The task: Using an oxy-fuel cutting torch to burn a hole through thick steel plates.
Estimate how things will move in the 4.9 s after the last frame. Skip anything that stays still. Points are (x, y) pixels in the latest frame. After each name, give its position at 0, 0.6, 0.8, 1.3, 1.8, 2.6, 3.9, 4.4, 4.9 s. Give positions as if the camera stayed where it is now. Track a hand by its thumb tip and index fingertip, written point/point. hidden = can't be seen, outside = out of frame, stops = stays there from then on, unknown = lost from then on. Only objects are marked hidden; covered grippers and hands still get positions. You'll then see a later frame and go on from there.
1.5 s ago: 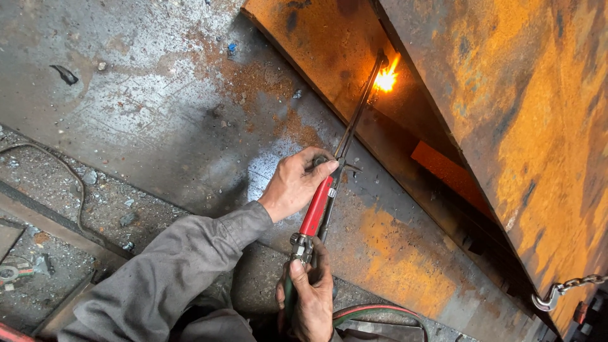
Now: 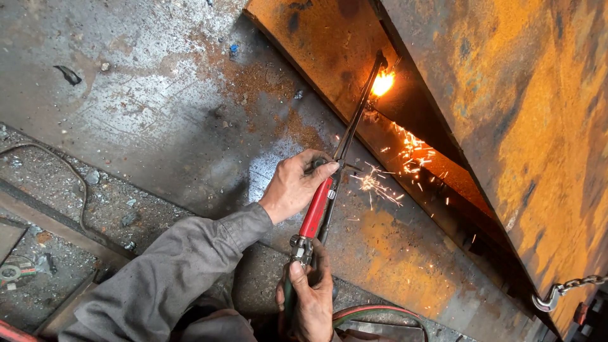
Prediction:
left hand: (334, 169)/(328, 165) (335, 169)/(329, 164) (334, 169)/(331, 163) (333, 170)/(336, 162) (335, 169)/(339, 153) (332, 168)/(340, 161) (335, 167)/(333, 167) (334, 168)/(331, 168) (332, 168)/(329, 163)

